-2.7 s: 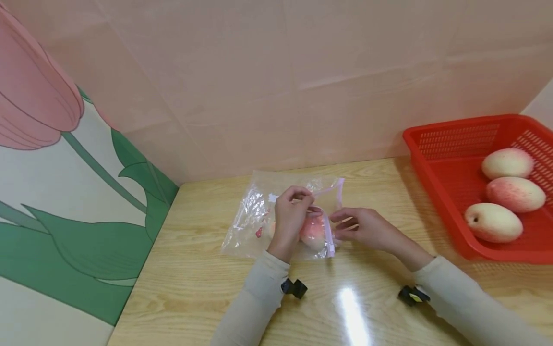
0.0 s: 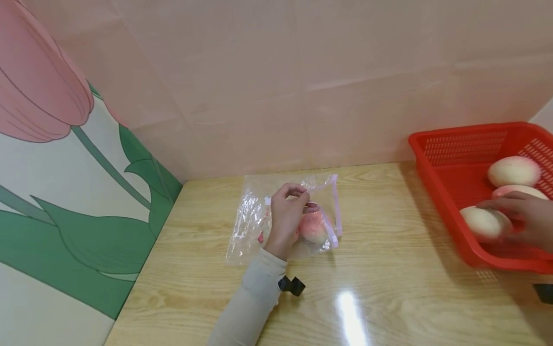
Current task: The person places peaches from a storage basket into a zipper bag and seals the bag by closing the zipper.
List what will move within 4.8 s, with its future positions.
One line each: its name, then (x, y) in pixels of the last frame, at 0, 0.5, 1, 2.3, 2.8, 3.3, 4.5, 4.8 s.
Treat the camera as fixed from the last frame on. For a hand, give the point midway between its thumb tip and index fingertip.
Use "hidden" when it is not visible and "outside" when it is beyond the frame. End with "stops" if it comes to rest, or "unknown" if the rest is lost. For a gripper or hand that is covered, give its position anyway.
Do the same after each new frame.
pink and cream peach: (484, 224) (481, 215) (481, 212) hidden hidden hidden (488, 199) (488, 198)
right hand: (497, 226) (484, 210) (500, 216) unknown

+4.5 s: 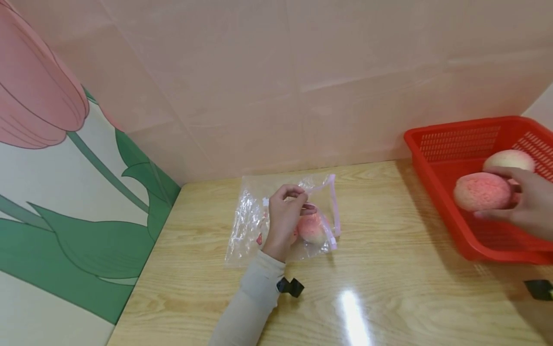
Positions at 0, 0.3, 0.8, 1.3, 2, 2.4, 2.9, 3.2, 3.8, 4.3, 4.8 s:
pink and cream peach: (482, 192) (482, 191) (478, 188) (471, 188) (459, 192) (447, 195) (443, 198) (429, 201) (376, 210) (358, 212) (347, 213)
right hand: (489, 192) (487, 191) (484, 188) (480, 187) (464, 193) (454, 197) (449, 201) (435, 204) (386, 213) (367, 214) (357, 215)

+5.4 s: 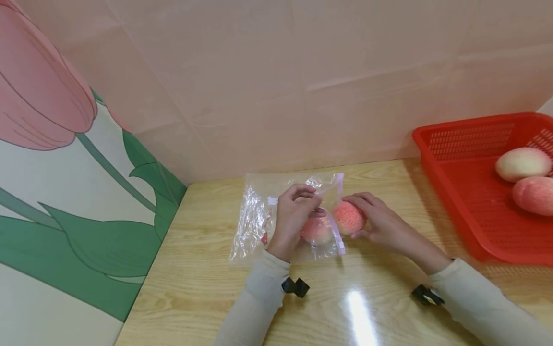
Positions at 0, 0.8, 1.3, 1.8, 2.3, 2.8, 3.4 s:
pink and cream peach: (348, 217) (342, 223) (337, 226) (330, 229) (324, 230) (319, 232) (317, 234)
right hand: (358, 218) (351, 224) (348, 227) (347, 225) (344, 226) (344, 229) (352, 224)

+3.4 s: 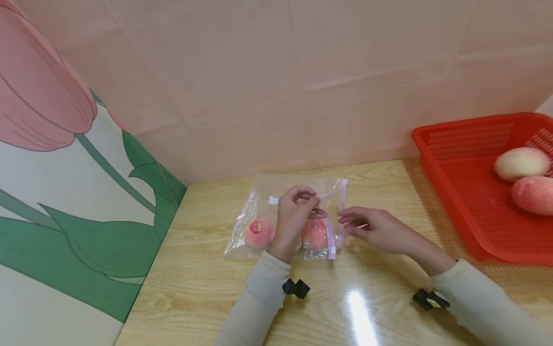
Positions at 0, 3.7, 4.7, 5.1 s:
pink and cream peach: (522, 164) (467, 173) (460, 162) (457, 158)
right hand: (352, 224) (473, 172) (465, 164) (460, 159)

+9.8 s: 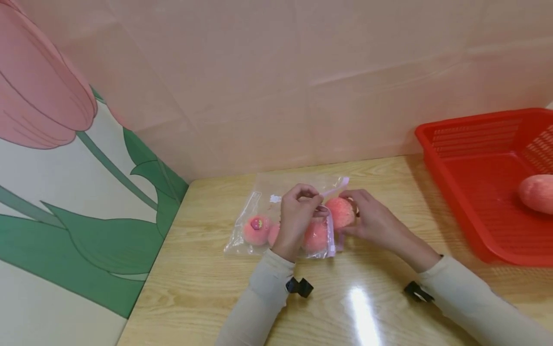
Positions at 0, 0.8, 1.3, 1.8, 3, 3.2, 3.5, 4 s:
pink and cream peach: (340, 212) (335, 218) (332, 219) (332, 219) (330, 217) (330, 217) (327, 216) (326, 214)

